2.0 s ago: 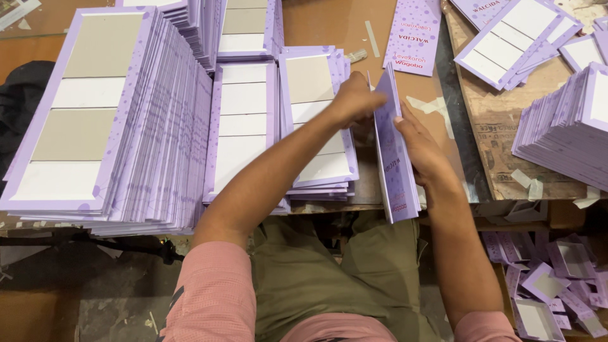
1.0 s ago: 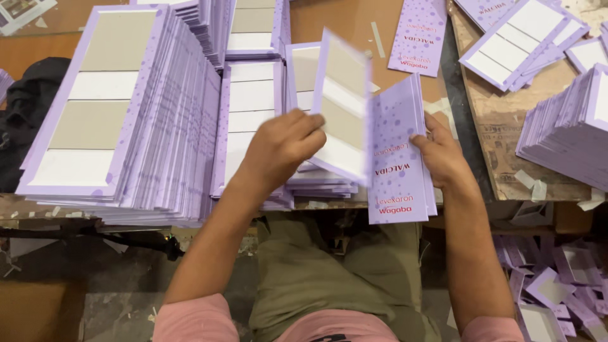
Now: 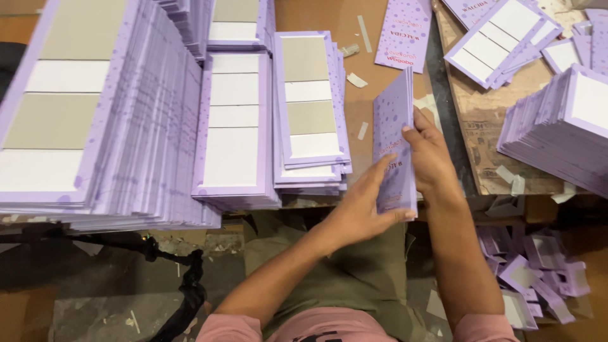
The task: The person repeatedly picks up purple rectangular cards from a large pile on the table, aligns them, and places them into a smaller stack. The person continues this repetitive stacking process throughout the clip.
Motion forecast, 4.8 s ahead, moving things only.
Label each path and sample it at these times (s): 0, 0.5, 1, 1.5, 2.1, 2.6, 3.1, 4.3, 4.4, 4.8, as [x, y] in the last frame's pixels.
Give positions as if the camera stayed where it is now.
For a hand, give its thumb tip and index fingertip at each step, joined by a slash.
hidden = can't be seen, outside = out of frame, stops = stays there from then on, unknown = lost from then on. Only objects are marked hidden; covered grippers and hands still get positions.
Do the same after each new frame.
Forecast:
purple card with grey and white panels: [392, 143] [379, 139] [342, 104] [319, 102] stops
thin bunch of purple cards: [409, 143] [403, 145] [410, 155] [407, 156] [430, 162] [435, 168] [484, 188] [398, 226] [413, 228] [390, 252]
left hand: [410, 210]/[393, 153] [381, 202]/[372, 163] [331, 170]/[321, 144] [315, 151]/[281, 125] [394, 193]/[387, 182] [412, 202]/[388, 187] [425, 243]/[423, 234] [399, 254]/[414, 243] [386, 240]/[410, 234] [435, 256]/[431, 258]
right hand: [405, 128]/[401, 106] [414, 127]/[411, 107] [430, 151]/[426, 135] [434, 157]/[426, 142] [466, 185]/[457, 169] [469, 192]/[446, 178] [509, 207]/[467, 172] [458, 232]/[407, 203] [470, 229]/[418, 199] [424, 241]/[375, 218]

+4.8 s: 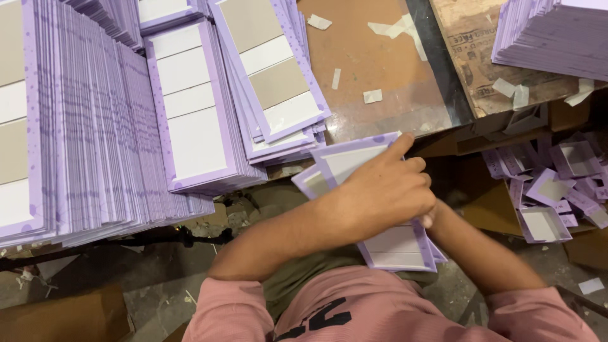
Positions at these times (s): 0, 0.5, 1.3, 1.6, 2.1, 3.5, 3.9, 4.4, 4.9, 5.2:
thin bunch of purple cards: [375, 204] [385, 182] [386, 218] [359, 197] [345, 38] [255, 61] [264, 52] [258, 56] [252, 50] [247, 62]
left hand: [415, 203]/[413, 205] [394, 149]/[394, 97] [403, 167]/[382, 131] [375, 137]/[354, 124] [272, 125]/[236, 110] [321, 181]/[311, 177] [327, 182]/[320, 178] [325, 176]/[321, 173] [330, 179]/[323, 173] [331, 180]/[325, 176]
right hand: [414, 183]/[363, 168] [411, 194]/[359, 172] [407, 200]/[358, 180] [387, 226]/[367, 206] [372, 64]/[365, 36] [300, 77]/[288, 58] [283, 32]/[281, 19] [275, 12]/outside [279, 43]/[273, 17] [278, 67]/[285, 44]

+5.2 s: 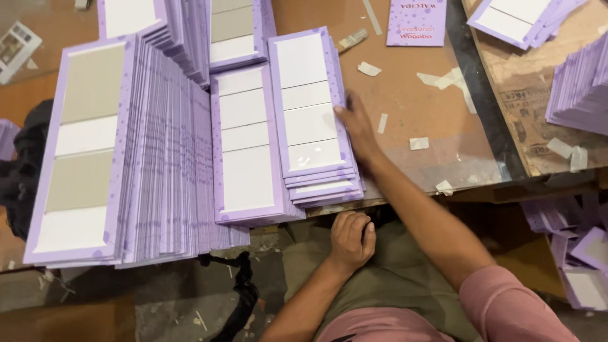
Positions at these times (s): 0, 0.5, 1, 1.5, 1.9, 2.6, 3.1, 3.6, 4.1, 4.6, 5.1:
thick stack of purple cards: [584, 81] [584, 81] [584, 81] [584, 81] [584, 81] [584, 81] outside outside outside outside outside
left hand: [372, 221]/[367, 217] [370, 224]/[368, 220] [369, 224]/[365, 219] [370, 221]/[367, 216] [375, 221]/[372, 216] [498, 197]/[491, 172] [590, 70]/[562, 45] [558, 39]/[553, 39] [533, 64]/[538, 65] [540, 89]/[534, 70] outside/[553, 123]
right hand: [336, 110]/[342, 87] [351, 159]/[371, 125] [352, 132]/[368, 116] [329, 109]/[343, 68] [339, 127]/[349, 87] outside outside outside outside outside outside

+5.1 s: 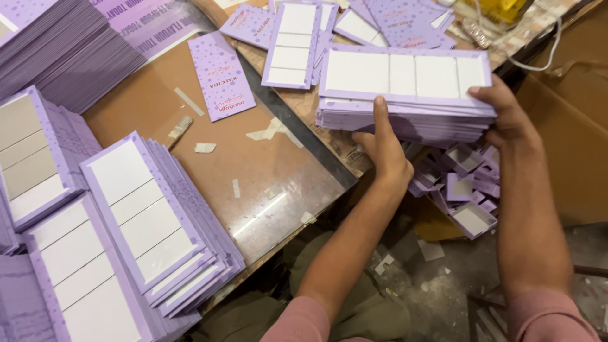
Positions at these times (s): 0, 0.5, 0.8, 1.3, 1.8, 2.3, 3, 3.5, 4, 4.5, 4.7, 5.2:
thick stack of purple cards: [406, 84] [404, 105] [358, 147] [324, 161] [301, 152] [285, 168] [270, 172] [269, 174] [276, 174] [276, 177] [279, 179] [286, 180]
purple card with white panels: hidden hidden hidden hidden hidden hidden hidden hidden [248, 205] [153, 242] [137, 225] [138, 205]
left hand: [381, 100]/[359, 123] [378, 107]/[347, 114] [322, 149]/[328, 134] [290, 165]/[303, 139] [282, 133]/[257, 128] [263, 147]/[242, 136] [255, 164]/[231, 157] [256, 163]/[212, 159] [243, 194]/[212, 175] [121, 192]/[117, 194] [91, 164]/[106, 167] [208, 145]/[194, 143]
right hand: [484, 91]/[467, 76] [452, 158]/[482, 121] [458, 185]/[471, 130] [330, 181]/[343, 102] [303, 167]/[292, 102] [283, 182]/[276, 121] [269, 194]/[270, 133] [275, 193]/[269, 131] [276, 191]/[274, 129] [272, 195]/[269, 128] [272, 197]/[269, 130] [275, 199]/[274, 130]

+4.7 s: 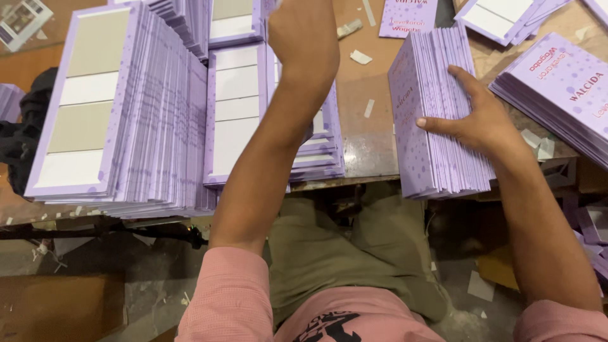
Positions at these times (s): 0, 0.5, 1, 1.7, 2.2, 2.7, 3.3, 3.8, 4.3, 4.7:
purple card with white panels: hidden hidden [407, 124] [344, 54] [306, 54] [299, 76] stops
left hand: [311, 12]/[318, 21] [383, 56]/[372, 49] [420, 80]/[395, 66] [319, 2]/outside [347, 86]/[334, 77] [333, 97]/[327, 90] [365, 97]/[364, 81] [427, 87]/[411, 81] [428, 88]/[414, 91] [433, 83]/[409, 82]

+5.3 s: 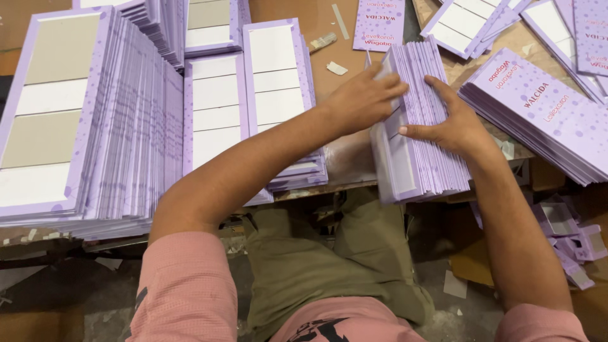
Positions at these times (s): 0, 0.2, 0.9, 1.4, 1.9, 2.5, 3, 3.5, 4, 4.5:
purple card with white panels: [380, 128] [418, 109] [277, 77] [272, 84] [274, 83] [276, 85] [276, 85] hidden hidden hidden
purple card with white panels: hidden hidden hidden hidden hidden hidden [375, 125] [299, 80] [284, 101] [275, 85]
left hand: [378, 110]/[377, 110] [389, 57]/[392, 59] [257, 79]/[246, 72] [298, 102]/[268, 68] [303, 105]/[291, 79] [402, 104]/[383, 89] [386, 106]/[375, 94] [264, 75]/[266, 74] [264, 107]/[268, 90] [339, 147]/[317, 123]
right hand: [401, 136]/[428, 80] [402, 136]/[423, 79] [396, 132]/[424, 76] [396, 133]/[424, 77] [397, 130]/[425, 76] [402, 117]/[420, 79] stops

